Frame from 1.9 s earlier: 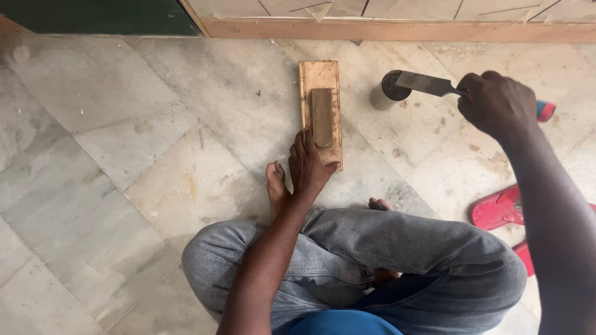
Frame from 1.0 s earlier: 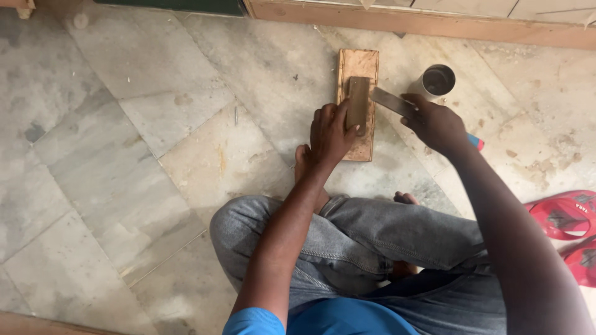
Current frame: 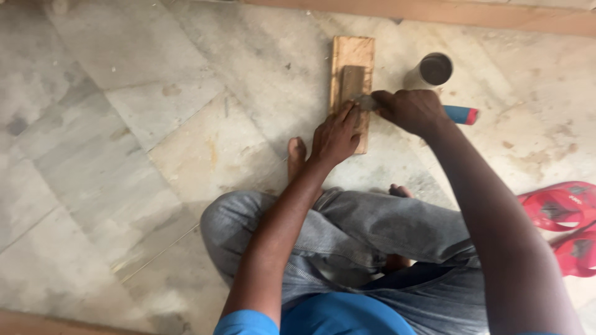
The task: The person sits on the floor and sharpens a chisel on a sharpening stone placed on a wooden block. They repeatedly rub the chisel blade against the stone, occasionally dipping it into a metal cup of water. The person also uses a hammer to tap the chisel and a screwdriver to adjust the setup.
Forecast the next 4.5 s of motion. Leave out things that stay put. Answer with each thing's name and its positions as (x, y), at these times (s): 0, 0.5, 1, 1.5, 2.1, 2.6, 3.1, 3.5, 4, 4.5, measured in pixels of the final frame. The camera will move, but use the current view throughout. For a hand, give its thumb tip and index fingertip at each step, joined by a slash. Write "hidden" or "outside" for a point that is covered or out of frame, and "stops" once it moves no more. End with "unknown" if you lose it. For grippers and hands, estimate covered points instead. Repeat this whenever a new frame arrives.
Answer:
chisel with blue and red handle: (417, 109) (423, 104) (419, 99) (420, 98) (427, 99) (427, 99) stops
left hand: (356, 137)/(354, 104) (366, 146)/(359, 107) (368, 137)/(361, 102) (370, 135)/(362, 100) (372, 137)/(367, 102) (373, 137)/(368, 101) (371, 138)/(366, 103) (372, 136)/(367, 102) (371, 138)/(367, 104) (374, 135)/(370, 98)
right hand: (381, 111)/(379, 97) (373, 110)/(376, 100) (368, 103)/(371, 97) (367, 102)/(369, 96) (374, 104)/(375, 97) stops

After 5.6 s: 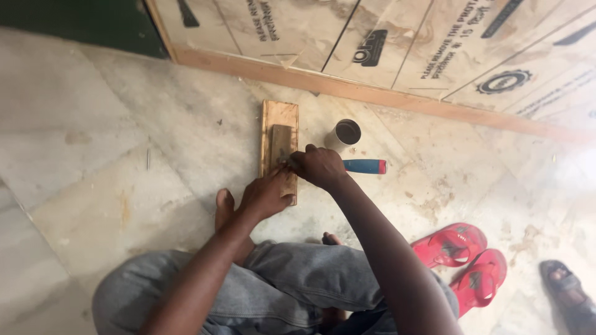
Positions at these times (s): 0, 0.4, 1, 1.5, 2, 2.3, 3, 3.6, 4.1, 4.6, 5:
chisel with blue and red handle: (335, 165) (338, 165) (341, 172) (340, 167) (337, 148) (339, 139) (344, 148) (399, 144) (401, 145) (365, 156) (337, 153)
metal cup: (346, 134) (346, 134) (346, 134) (346, 134) (346, 134) (346, 134) (346, 134) (346, 134) (343, 130) (269, 124) (263, 128)
left hand: (292, 198)/(288, 165) (296, 199)/(287, 169) (287, 203)/(290, 172) (288, 198)/(291, 166) (290, 178)/(290, 146) (294, 167)/(293, 136) (296, 150)/(291, 126) (344, 158)/(328, 120) (350, 146)/(334, 116) (272, 143)/(261, 109) (263, 146)/(256, 114)
right hand: (293, 167)/(299, 163) (293, 169)/(297, 165) (294, 173)/(301, 169) (296, 164)/(299, 158) (295, 148)/(300, 145) (296, 138)/(301, 135) (302, 137)/(307, 132) (358, 139)/(360, 137) (358, 137)/(357, 128) (326, 144)/(327, 129) (301, 149)/(300, 134)

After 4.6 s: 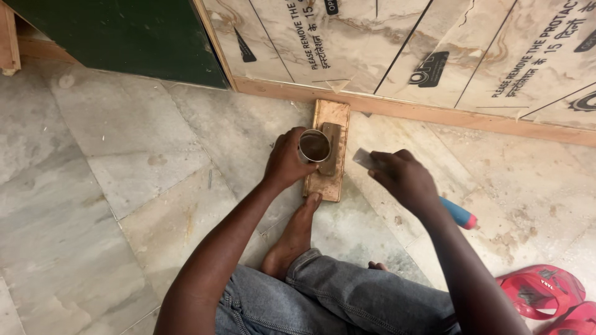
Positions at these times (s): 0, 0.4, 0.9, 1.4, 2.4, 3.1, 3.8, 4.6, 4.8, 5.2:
chisel with blue and red handle: (414, 189) (384, 181) (382, 177) (381, 177) (383, 151) (384, 172) (386, 176) (383, 162) (386, 178) (383, 182)
metal cup: (313, 147) (308, 149) (310, 150) (312, 151) (254, 158) (252, 150) stops
left hand: (315, 166)/(307, 132) (307, 167)/(302, 135) (307, 170)/(305, 135) (305, 171)/(307, 137) (264, 172)/(244, 143) (335, 199)/(331, 162) (336, 204)/(333, 164) (343, 183)/(332, 143) (340, 205)/(332, 163) (342, 205)/(334, 162)
right hand: (371, 172)/(374, 156) (345, 173)/(345, 158) (344, 173)/(342, 157) (343, 173)/(341, 157) (340, 155)/(341, 148) (337, 167)/(341, 163) (341, 171)/(342, 161) (337, 153)/(340, 146) (340, 173)/(341, 163) (338, 174)/(339, 163)

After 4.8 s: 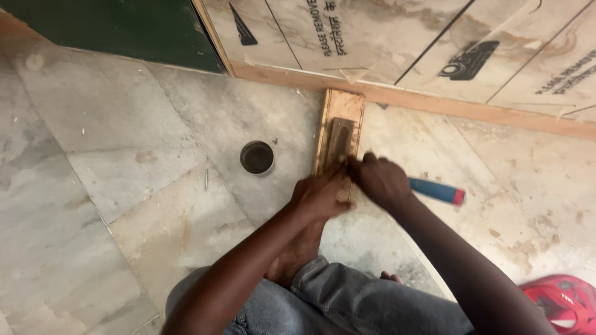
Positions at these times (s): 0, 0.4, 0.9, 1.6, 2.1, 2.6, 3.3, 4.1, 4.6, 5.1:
chisel with blue and red handle: (402, 181) (398, 184) (401, 185) (401, 172) (400, 172) (403, 171) (402, 161) (408, 156) (410, 148) (408, 147)
left hand: (350, 207)/(342, 160) (353, 208)/(344, 160) (349, 207)/(346, 160) (353, 193)/(348, 151) (351, 195)/(347, 151) (353, 195)/(350, 148) (356, 188)/(351, 144) (359, 186)/(353, 139) (362, 181)/(353, 136) (361, 181)/(349, 137)
right hand: (351, 173)/(352, 162) (349, 174)/(350, 162) (354, 169)/(352, 156) (353, 161)/(353, 150) (352, 162)/(355, 153) (354, 161)/(358, 154) (355, 149)/(358, 143) (356, 153)/(358, 143) (357, 146)/(360, 139) (355, 145)/(361, 139)

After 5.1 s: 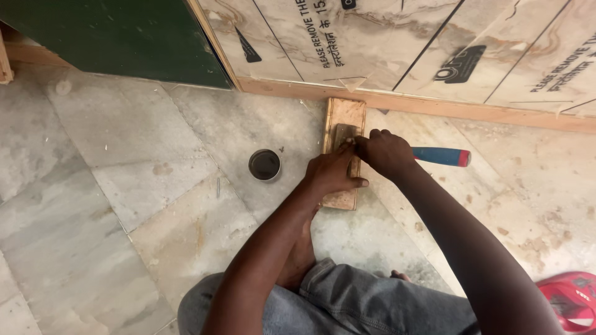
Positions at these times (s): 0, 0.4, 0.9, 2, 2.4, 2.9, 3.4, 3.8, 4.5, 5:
chisel with blue and red handle: (408, 152) (404, 180) (405, 168) (406, 156) (406, 176) (408, 180) (408, 184) (405, 187) (410, 164) (404, 169)
left hand: (363, 187)/(351, 144) (356, 210)/(349, 160) (354, 197)/(351, 148) (356, 188)/(350, 144) (352, 210)/(350, 164) (353, 216)/(348, 164) (351, 219)/(348, 169) (352, 222)/(350, 169) (358, 197)/(355, 151) (356, 204)/(347, 153)
right hand: (356, 152)/(362, 145) (354, 172)/(358, 162) (355, 163)/(360, 153) (356, 151)/(360, 143) (359, 170)/(359, 159) (357, 174)/(359, 164) (356, 175)/(359, 166) (355, 179)/(358, 169) (357, 162)/(362, 153) (352, 166)/(357, 154)

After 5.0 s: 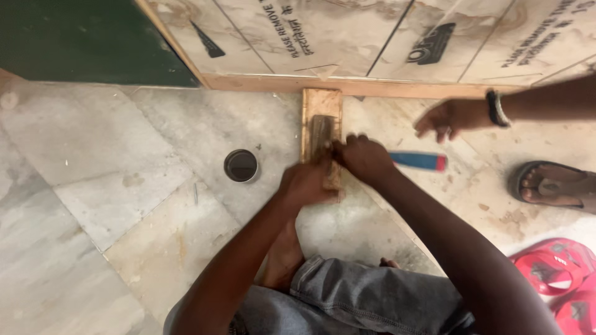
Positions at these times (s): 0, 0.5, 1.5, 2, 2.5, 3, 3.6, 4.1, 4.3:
chisel with blue and red handle: (386, 156) (391, 164) (392, 172) (392, 173) (395, 174) (394, 174) (387, 143) (391, 157) (388, 152)
left hand: (341, 196)/(329, 145) (346, 201)/(336, 146) (342, 213)/(330, 161) (344, 211)/(332, 156) (346, 214)/(333, 159) (343, 216)/(335, 159) (326, 179)/(326, 136) (336, 196)/(332, 148) (339, 187)/(333, 141)
right hand: (335, 157)/(339, 145) (338, 164)/(341, 152) (340, 167)/(343, 158) (340, 171)/(341, 158) (343, 173)/(343, 161) (340, 175)/(341, 160) (336, 147)/(339, 138) (337, 157)/(342, 148) (335, 151)/(342, 145)

